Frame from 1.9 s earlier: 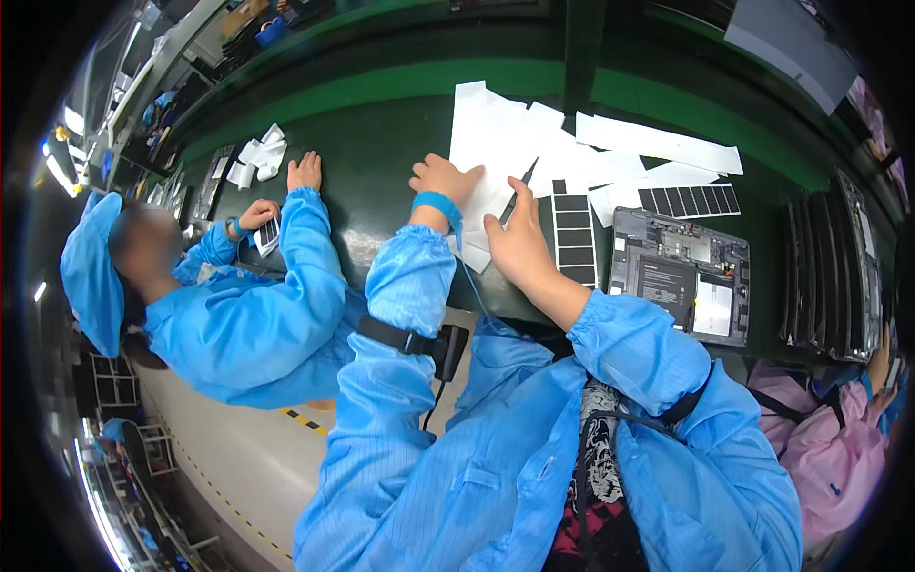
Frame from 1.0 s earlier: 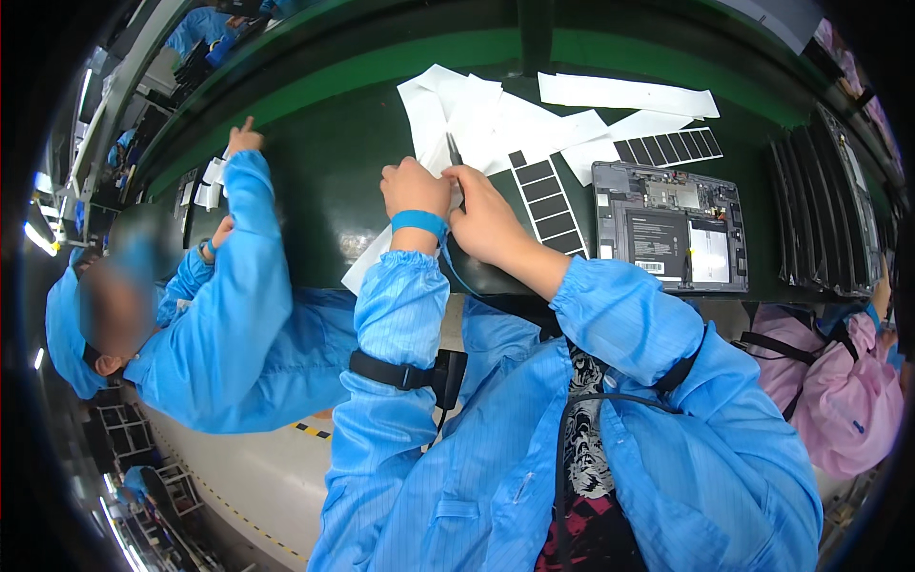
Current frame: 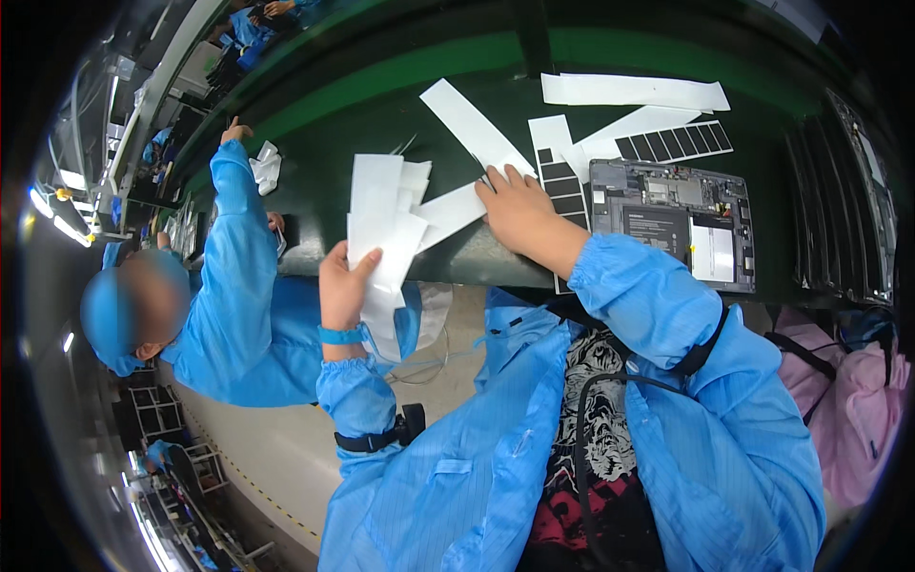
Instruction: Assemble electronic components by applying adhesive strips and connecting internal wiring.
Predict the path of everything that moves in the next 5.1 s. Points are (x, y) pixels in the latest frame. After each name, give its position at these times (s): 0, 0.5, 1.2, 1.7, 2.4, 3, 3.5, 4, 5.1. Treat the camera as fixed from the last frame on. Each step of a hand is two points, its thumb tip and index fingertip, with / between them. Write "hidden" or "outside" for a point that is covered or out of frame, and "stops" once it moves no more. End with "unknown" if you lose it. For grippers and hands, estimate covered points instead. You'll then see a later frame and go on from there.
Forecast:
bundle of white backing strips: (383, 229) (382, 227) (418, 203) (432, 184) (437, 189) (419, 187) (417, 188) (429, 193) (421, 151)
left hand: (380, 253)/(375, 245) (375, 250)/(367, 229) (376, 228)/(379, 215) (389, 216)/(387, 201) (401, 203)/(404, 196) (398, 199)/(402, 182) (398, 204)/(389, 194) (411, 209)/(416, 184) (440, 229)/(389, 235)
right hand: (492, 213)/(483, 186) (492, 156)/(488, 134) (490, 109)/(470, 84) (507, 114)/(482, 106) (483, 160)/(467, 160) (429, 203)/(413, 151) (449, 174)/(444, 167) (459, 187)/(450, 177) (471, 150)/(474, 144)

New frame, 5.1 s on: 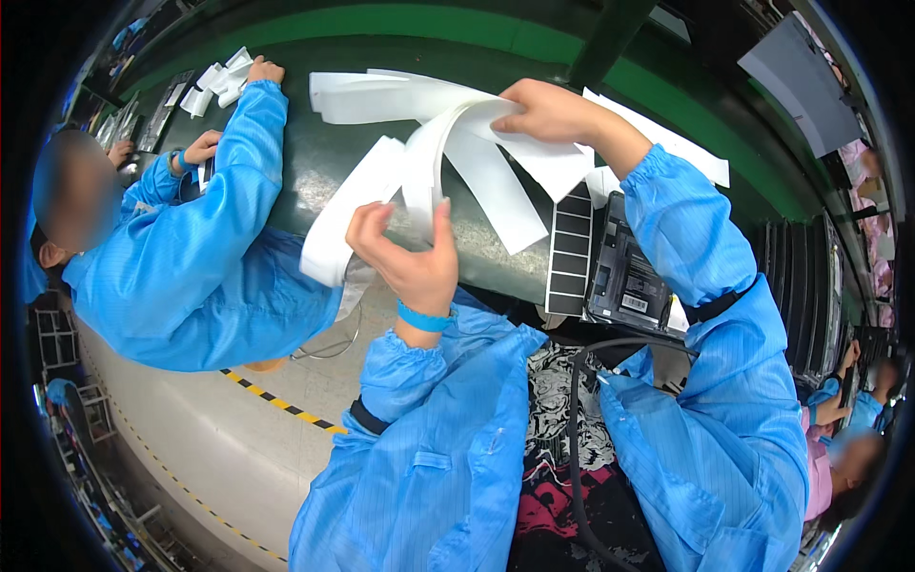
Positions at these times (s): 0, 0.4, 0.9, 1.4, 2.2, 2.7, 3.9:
bundle of white backing strips: (450, 109) (473, 97) (484, 104) (479, 94) (592, 67) (526, 134) (402, 17)
left hand: (445, 203)/(386, 192) (437, 179)/(411, 146) (377, 205)/(319, 209) (320, 234)/(331, 183) (365, 103)/(407, 72) (394, 137)/(465, 73) (477, 5)/outside
right hand: (498, 128)/(497, 123) (525, 121)/(528, 109) (531, 121)/(534, 107) (509, 134)/(514, 127) (602, 97)/(574, 90) (503, 100)/(483, 89) (492, 162)/(489, 68)

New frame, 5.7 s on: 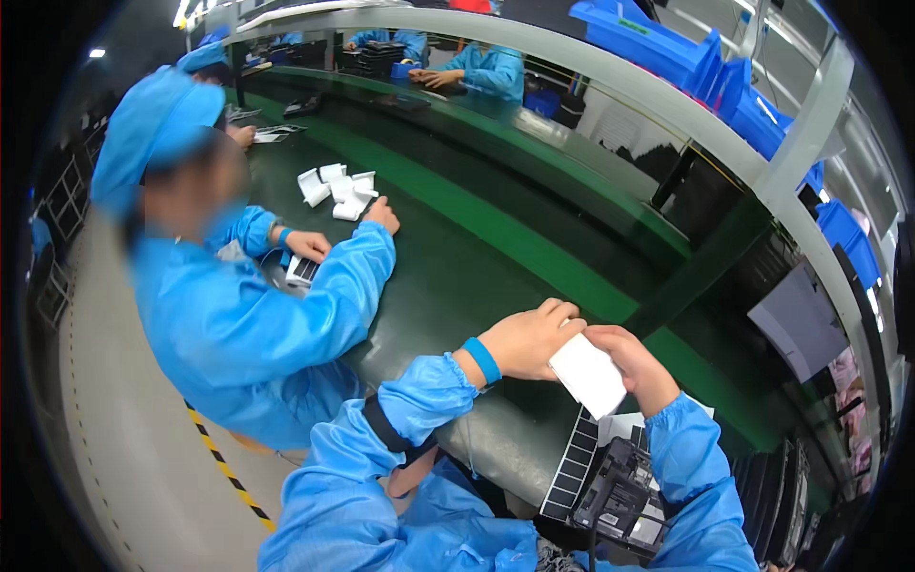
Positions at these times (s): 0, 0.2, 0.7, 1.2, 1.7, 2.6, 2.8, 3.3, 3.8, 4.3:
black tweezers: hidden hidden (610, 302) hidden hidden (547, 356) hidden hidden hidden hidden
bundle of white backing strips: (588, 375) (592, 359) (502, 215) (499, 132) (487, 107) (492, 117) (486, 112) hidden hidden hidden
left hand: (569, 359)/(583, 327) (565, 358)/(580, 304) (479, 247)/(475, 245) (494, 137)/(495, 143) (481, 114)/(484, 120) (485, 121)/(483, 130) (470, 119)/(483, 126) (423, 113)/(438, 109) (493, 238)/(497, 273) unknown
right hand: (586, 342)/(579, 337) (581, 349)/(574, 339) (609, 292)/(595, 301) (530, 367)/(535, 337) (531, 378)/(538, 347) (532, 385)/(538, 353) (527, 378)/(535, 349) (517, 347)/(522, 317) (650, 440)/(633, 454) outside

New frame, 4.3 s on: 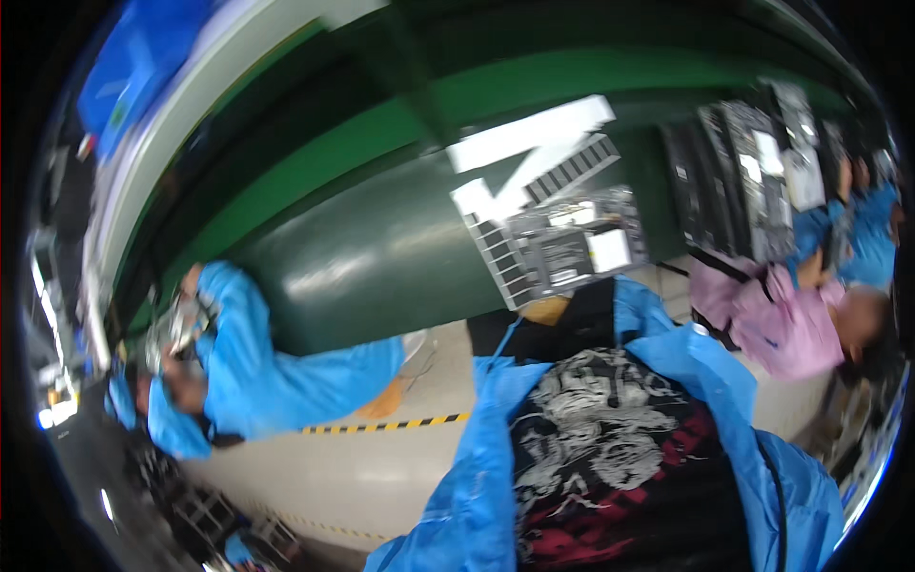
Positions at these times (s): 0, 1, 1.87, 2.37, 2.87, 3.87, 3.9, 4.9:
black tweezers: hidden hidden hidden (671, 295) (541, 204) (639, 164) (640, 164) (556, 159)
right hand: (622, 337)/(627, 342) (618, 371)/(620, 377) (632, 331)/(636, 335) (698, 289)/(675, 293) (537, 204)/(534, 203) (630, 162)/(618, 151) (634, 164)/(622, 152) (544, 161)/(544, 165)

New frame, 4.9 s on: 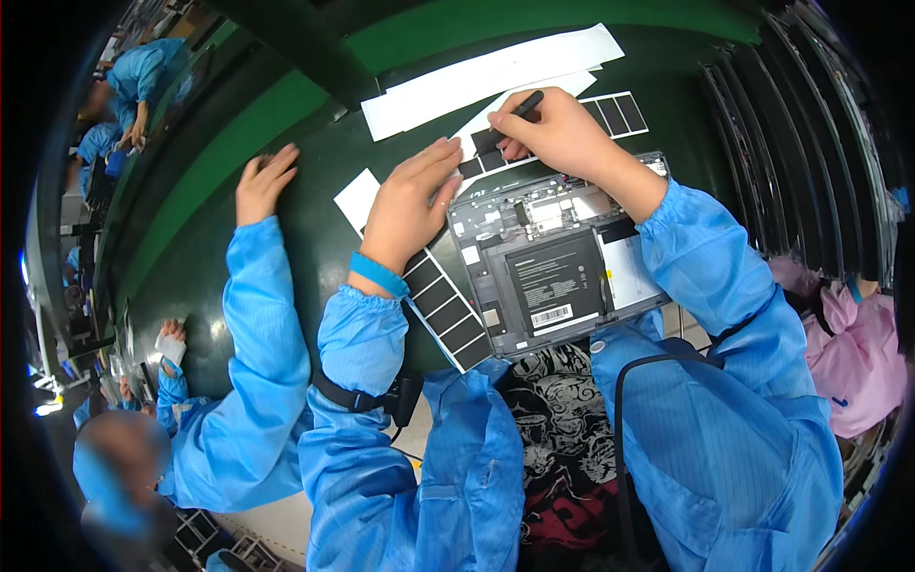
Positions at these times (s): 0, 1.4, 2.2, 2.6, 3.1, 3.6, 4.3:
black tweezers: (515, 114) (523, 113) (692, 146) (674, 148) stops
white backing strip: (550, 89) (550, 89) (550, 89) (550, 89) (524, 94) hidden hidden
small black adhesive pad: (483, 140) (484, 143) (648, 156) (626, 158) (633, 154) (626, 160) (626, 157)
left hand: (457, 179)/(461, 155) (448, 192)/(483, 172) (431, 220)/(441, 174) (410, 133)/(410, 118) (479, 104)/(462, 100) (455, 97)/(418, 58) (455, 109)/(426, 76)
right hand: (492, 118)/(496, 127) (507, 110)/(494, 106) (694, 133)/(673, 117) (679, 137)/(660, 123) stops

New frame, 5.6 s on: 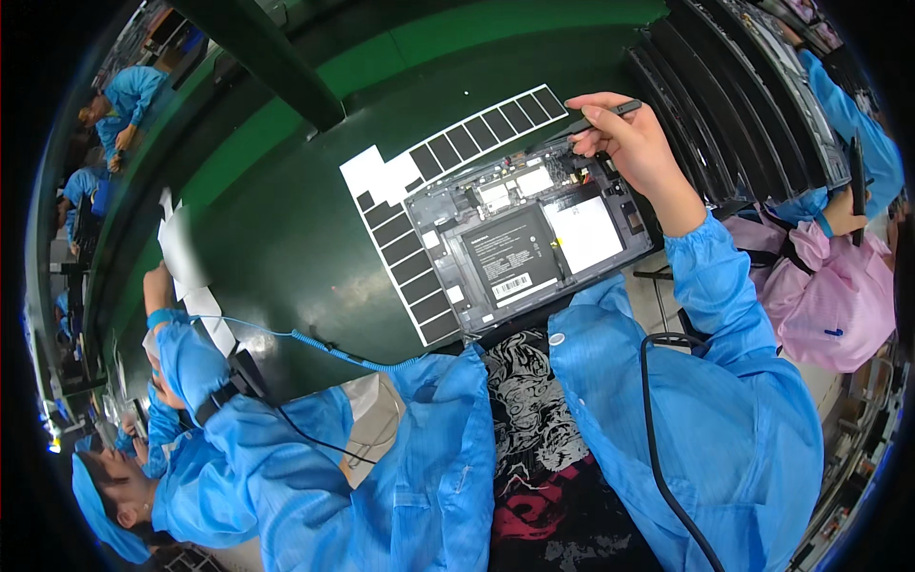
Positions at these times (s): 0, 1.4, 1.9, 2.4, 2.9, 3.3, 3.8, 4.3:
black tweezers: (595, 120) (566, 131) (570, 135) (567, 138) (565, 137) (573, 125) (575, 114) (656, 158)
long white backing strips: (183, 257) (211, 210) hidden hidden hidden hidden hidden hidden
small black adhesive pad: (552, 147) (515, 163) (525, 160) (524, 162) (522, 166) (517, 168) hidden hidden
left hand: (167, 272)/(162, 270) (503, 166)/(494, 181) (508, 168)/(491, 182) (508, 172)/(489, 186) (509, 175)/(486, 189) (510, 174)/(486, 189) (515, 167)/(488, 184) (388, 244)/(379, 242)
right hand: (589, 108)/(569, 103) (551, 127)/(544, 123) (553, 134)/(550, 133) (553, 136)/(553, 137) (557, 132)/(557, 142) (563, 116)/(562, 129) (574, 98)/(569, 112) (661, 149)/(635, 140)

